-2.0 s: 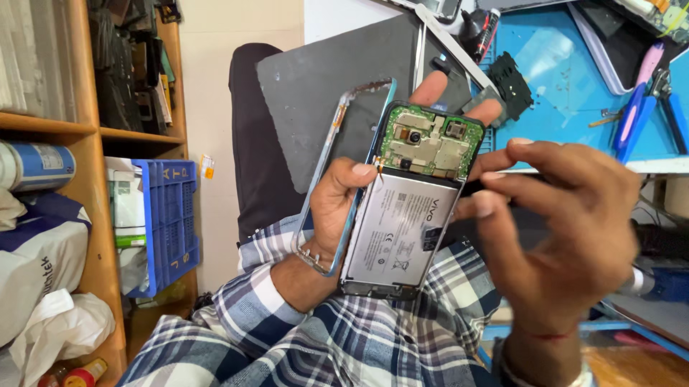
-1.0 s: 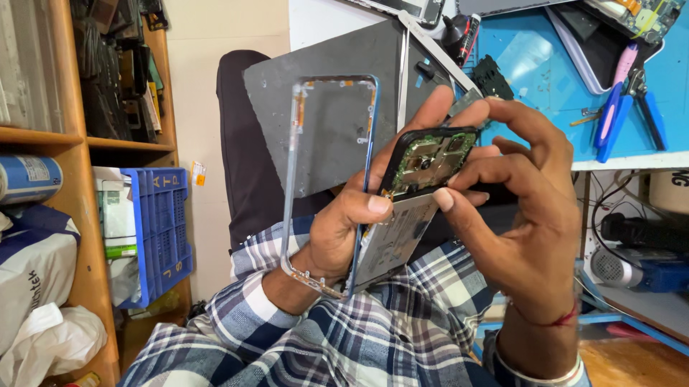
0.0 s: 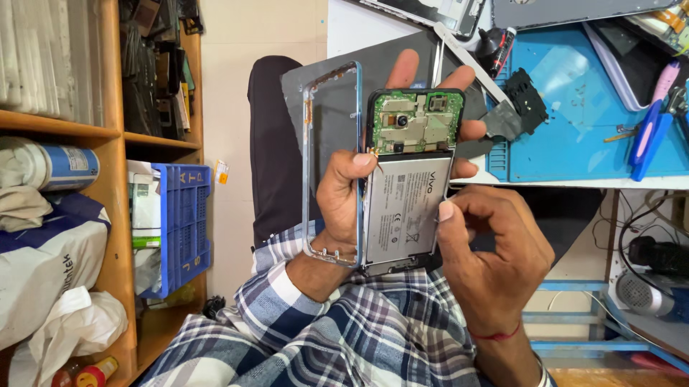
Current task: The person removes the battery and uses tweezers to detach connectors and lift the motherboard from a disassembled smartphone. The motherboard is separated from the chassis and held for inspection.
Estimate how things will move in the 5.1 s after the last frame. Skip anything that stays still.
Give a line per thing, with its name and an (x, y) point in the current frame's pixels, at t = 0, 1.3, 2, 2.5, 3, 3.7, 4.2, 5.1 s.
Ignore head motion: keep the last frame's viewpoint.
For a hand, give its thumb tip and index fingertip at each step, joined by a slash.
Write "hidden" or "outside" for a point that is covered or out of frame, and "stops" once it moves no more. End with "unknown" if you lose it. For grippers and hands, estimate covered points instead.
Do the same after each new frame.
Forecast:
opened smartphone chassis with green motherboard: (409, 181) (407, 187) (382, 165) (375, 166) (383, 166) (396, 171) (391, 159) (400, 168)
blue phone rim frame: (332, 164) (335, 166) (313, 160) (296, 155) (311, 147) (321, 157) (303, 159) (312, 166)
silver Vivo battery: (406, 210) (404, 215) (430, 209) (533, 135) (529, 97) (536, 80) stops
left hand: (371, 161)/(412, 63) (366, 166)/(403, 76) (341, 146)/(375, 64) (327, 133)/(369, 55) (339, 136)/(388, 51) (348, 129)/(411, 43) (355, 155)/(399, 45) (371, 166)/(419, 61)
right hand: (445, 203)/(456, 209) (449, 210)/(461, 208) (488, 228)/(494, 227) (596, 133)/(591, 143) (567, 95)/(576, 88) (414, 142)/(440, 102) (418, 149)/(433, 138) (411, 161)/(433, 156)

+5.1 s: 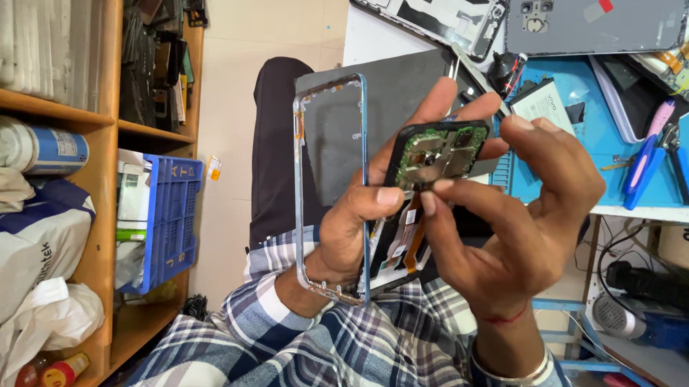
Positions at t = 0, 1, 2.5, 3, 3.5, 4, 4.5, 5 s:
opened smartphone chassis with green motherboard: (420, 199) (430, 206) (429, 212) (415, 200) (402, 187) (411, 190) (419, 203) (419, 199)
blue phone rim frame: (332, 188) (340, 192) (374, 184) (350, 175) (337, 167) (339, 167) (343, 182) (343, 178)
silver tweezers: (476, 73) (476, 73) (476, 73) (476, 73) (513, 89) (670, 151) (631, 203) (621, 252)
left hand: (394, 197)/(445, 93) (407, 200)/(454, 111) (405, 167)/(451, 84) (382, 152)/(433, 65) (365, 137)/(418, 59) (373, 143)/(434, 61) (377, 158)/(447, 75) (374, 156)/(440, 70)
right hand: (427, 189)/(451, 188) (429, 204)/(453, 209) (635, 157)/(656, 155) (508, 117)/(522, 106) (515, 104)/(523, 97) (683, 170)/(658, 143) (600, 178)/(625, 162) (558, 209)/(633, 205)

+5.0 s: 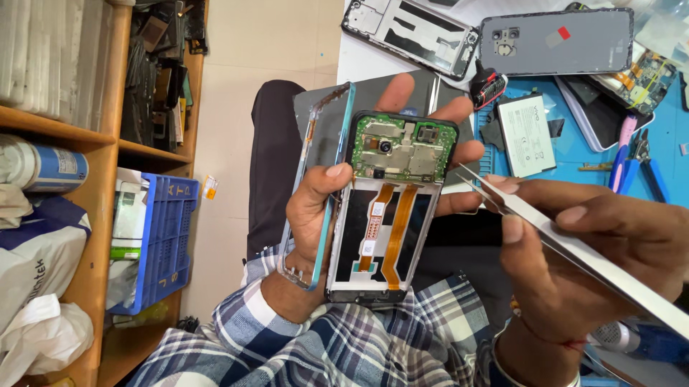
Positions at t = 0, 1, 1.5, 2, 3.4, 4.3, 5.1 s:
opened smartphone chassis with green motherboard: (389, 204) (395, 211) (391, 212) (396, 214) (408, 227) (421, 251) (422, 256)
blue phone rim frame: (319, 186) (319, 191) (327, 186) (339, 184) (344, 192) (347, 211) (357, 212)
silver tweezers: (576, 249) (559, 287) (575, 237) (564, 219) (598, 201) (581, 190) (591, 197)
left hand: (344, 165)/(405, 88) (361, 176)/(414, 95) (351, 163)/(415, 94) (359, 155)/(423, 103) (381, 175)/(450, 123) (405, 211)/(472, 183) (411, 218)/(478, 196)
right hand: (519, 212)/(582, 205) (481, 224)/(535, 208) (509, 206)/(562, 200) (515, 209)/(553, 199) (641, 209)/(604, 176) (499, 215)/(532, 189) (509, 219)/(541, 197)

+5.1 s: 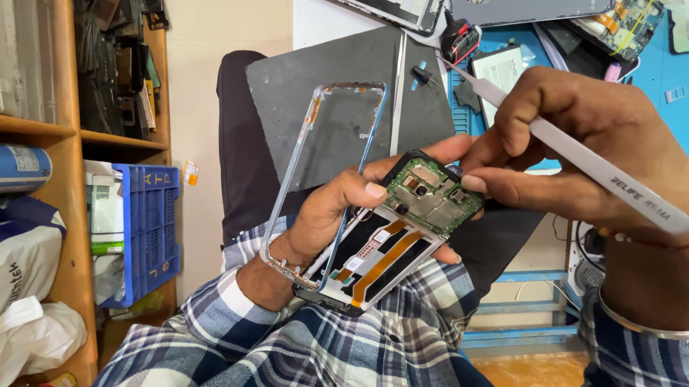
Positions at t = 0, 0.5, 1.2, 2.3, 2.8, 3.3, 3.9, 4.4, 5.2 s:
opened smartphone chassis with green motherboard: (396, 229) (392, 231) (387, 236) (398, 232) (393, 241) (397, 245) (404, 240) (400, 232) (404, 230)
blue phone rim frame: (324, 188) (321, 190) (321, 194) (305, 190) (298, 195) (298, 196) (293, 200) (286, 198) (294, 205)
silver tweezers: (571, 148) (567, 155) (558, 167) (602, 148) (592, 204) (582, 208) (585, 213) (524, 271) (503, 269)
left hand: (379, 188)/(453, 160) (376, 195)/(450, 161) (373, 191)/(447, 156) (362, 193)/(456, 134) (366, 202)/(459, 139) (353, 205)/(464, 146) (369, 234)/(459, 162) (378, 224)/(443, 136) (366, 210)/(431, 128)
right hand: (486, 181)/(518, 153) (474, 185)/(513, 161) (471, 176)/(493, 146) (594, 196)/(597, 147) (607, 211)/(575, 195) (596, 201)/(559, 202) (547, 205)/(506, 196) (492, 282)/(495, 235) (479, 252)/(509, 237)

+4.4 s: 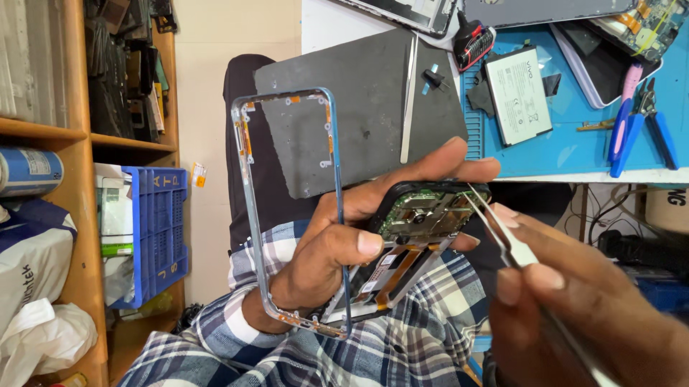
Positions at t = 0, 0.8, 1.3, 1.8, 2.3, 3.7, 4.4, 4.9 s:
opened smartphone chassis with green motherboard: (409, 247) (414, 245) (415, 249) (403, 238) (408, 247) (400, 227) (392, 222) (390, 216)
blue phone rim frame: (293, 212) (301, 219) (307, 199) (289, 199) (298, 212) (302, 202) (296, 201) (295, 201)
silver tweezers: (538, 288) (517, 286) (606, 231) (553, 297) (521, 298) (523, 299) (453, 303) (451, 299)
left hand: (388, 242)/(454, 147) (375, 227)/(442, 139) (386, 248)/(471, 177) (384, 233)/(448, 157) (385, 229)/(441, 154) (358, 200)/(441, 121) (347, 183)/(415, 103) (351, 191)/(419, 104)
right hand: (505, 298)/(509, 251) (491, 267)/(524, 254) (571, 233)/(589, 219) (508, 248)/(535, 230) (482, 258)/(513, 248) (478, 270)/(496, 258) (421, 255)/(436, 250) (412, 254)/(428, 245)

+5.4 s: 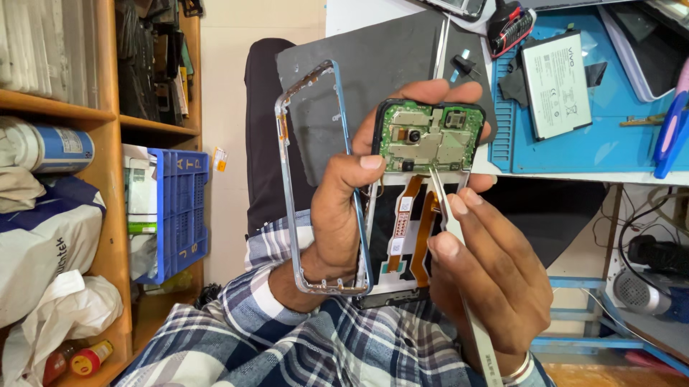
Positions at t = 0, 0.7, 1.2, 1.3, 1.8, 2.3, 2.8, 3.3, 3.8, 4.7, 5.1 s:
opened smartphone chassis with green motherboard: (417, 196) (409, 199) (414, 205) (415, 205) (422, 210) (425, 212) (424, 219) (422, 222) (424, 217) stops
blue phone rim frame: (323, 181) (322, 181) (323, 178) (322, 179) (328, 181) (327, 178) (341, 171) (345, 178) (334, 177) stops
silver tweezers: (466, 282) (457, 283) (587, 284) (588, 289) (592, 284) (605, 260) (599, 233) (591, 235) (603, 256) (611, 256) (601, 260)
left hand: (378, 161)/(439, 93) (371, 162)/(429, 100) (372, 164)/(438, 92) (375, 166)/(440, 95) (384, 176)/(447, 99) (383, 176)/(457, 106) (383, 158)/(464, 103) (385, 161)/(466, 109) (388, 166)/(467, 101) (388, 171)/(466, 109) (389, 173)/(470, 119)
right hand: (439, 238)/(447, 231) (437, 244)/(444, 241) (538, 240)/(581, 237) (536, 249)/(577, 251) (531, 233)/(592, 227) (549, 240)/(602, 224) (553, 221)/(590, 207) (551, 231)/(581, 220) (555, 222)/(605, 224) (551, 221)/(590, 215) (542, 228)/(582, 224)

